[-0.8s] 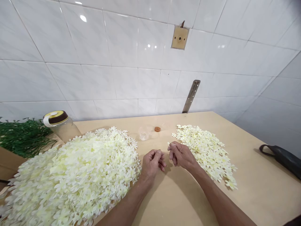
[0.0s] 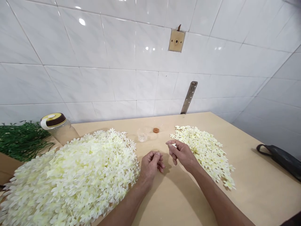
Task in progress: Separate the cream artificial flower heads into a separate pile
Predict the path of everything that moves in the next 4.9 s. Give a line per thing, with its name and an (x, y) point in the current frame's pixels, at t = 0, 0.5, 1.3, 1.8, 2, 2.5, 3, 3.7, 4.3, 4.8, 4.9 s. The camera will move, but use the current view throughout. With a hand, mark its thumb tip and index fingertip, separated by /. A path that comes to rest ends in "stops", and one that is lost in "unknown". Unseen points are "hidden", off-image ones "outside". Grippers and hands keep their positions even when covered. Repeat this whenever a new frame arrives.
small cream flower head: (173, 145) (171, 145) (166, 149) (162, 154) (162, 154) (162, 152) (162, 152) (160, 153) (164, 153) (169, 147) (169, 147)
right hand: (170, 145)/(167, 144) (170, 143)/(169, 153) (167, 149)/(169, 159) (163, 159)/(158, 150) (165, 154)/(158, 152) (164, 150)/(164, 156) (164, 152)/(164, 154) (164, 153)/(158, 149) (166, 149)/(163, 150) (170, 145)/(166, 142) (170, 145)/(166, 144)

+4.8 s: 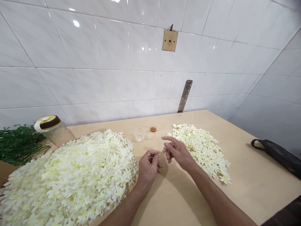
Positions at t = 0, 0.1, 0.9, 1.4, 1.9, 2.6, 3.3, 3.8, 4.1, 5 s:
small cream flower head: (166, 146) (165, 145) (171, 141) (168, 145) (168, 145) (175, 139) (170, 144) (165, 146) (160, 150) (160, 154)
left hand: (160, 154)/(159, 154) (160, 154)/(158, 154) (160, 155)/(159, 154) (159, 155)/(159, 155) (159, 155)/(159, 155) (167, 165)/(169, 164) (171, 169)/(174, 172) (158, 152)/(158, 155) (156, 148)/(162, 155) (159, 150)/(161, 156)
right hand: (166, 143)/(162, 141) (166, 143)/(162, 142) (172, 137)/(169, 140) (169, 143)/(166, 143) (167, 144)/(166, 146) (176, 136)/(174, 140) (168, 142)/(167, 147) (163, 147)/(162, 146) (161, 151)/(156, 144) (160, 157)/(154, 149)

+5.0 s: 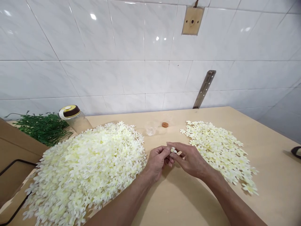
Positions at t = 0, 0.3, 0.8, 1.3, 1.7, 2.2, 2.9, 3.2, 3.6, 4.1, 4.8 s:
small cream flower head: (173, 150) (172, 152) (179, 158) (177, 156) (176, 154) (168, 148) (168, 148) (167, 147) stops
thin white petal piece: hidden hidden hidden hidden hidden (170, 129) (171, 138) (172, 140) hidden hidden hidden
left hand: (171, 146)/(173, 153) (171, 146)/(171, 154) (177, 156)/(177, 161) (175, 153)/(175, 159) (173, 150)/(174, 157) (166, 144)/(167, 152) (168, 144)/(167, 152) (165, 142)/(166, 151) (165, 142)/(166, 151) (167, 143)/(167, 150) (167, 142)/(168, 150)
right hand: (172, 154)/(166, 145) (176, 145)/(172, 135) (151, 136)/(150, 131) (153, 133)/(155, 136) (152, 129)/(150, 127) (170, 130)/(169, 130) (174, 140)/(171, 140) (174, 142)/(171, 142) (168, 149)/(165, 145) (168, 147)/(166, 145) (167, 147)/(165, 148)

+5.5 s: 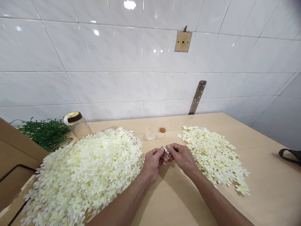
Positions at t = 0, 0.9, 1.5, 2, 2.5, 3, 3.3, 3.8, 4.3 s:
right hand: (167, 146)/(166, 152) (169, 144)/(170, 154) (169, 142)/(167, 145) (166, 149)/(166, 148) (167, 148)/(166, 152) (165, 149)/(165, 152) (167, 148)/(166, 154) (167, 148)/(167, 153) (168, 145)/(170, 153)

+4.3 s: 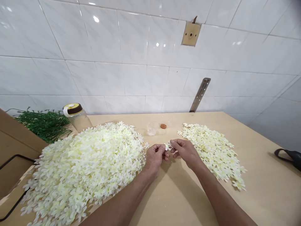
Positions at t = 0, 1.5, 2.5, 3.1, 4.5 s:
right hand: (170, 141)/(171, 148) (168, 145)/(167, 148) (169, 145)/(170, 145) (168, 146)/(165, 147) (176, 138)/(174, 143)

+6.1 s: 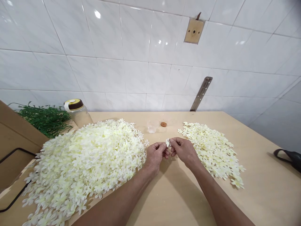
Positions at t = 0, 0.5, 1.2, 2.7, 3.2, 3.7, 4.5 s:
right hand: (170, 140)/(170, 147) (175, 136)/(173, 141) (170, 141)/(170, 143) (174, 136)/(175, 143) (170, 139)/(169, 139) (168, 142)/(168, 146) (170, 140)/(171, 148)

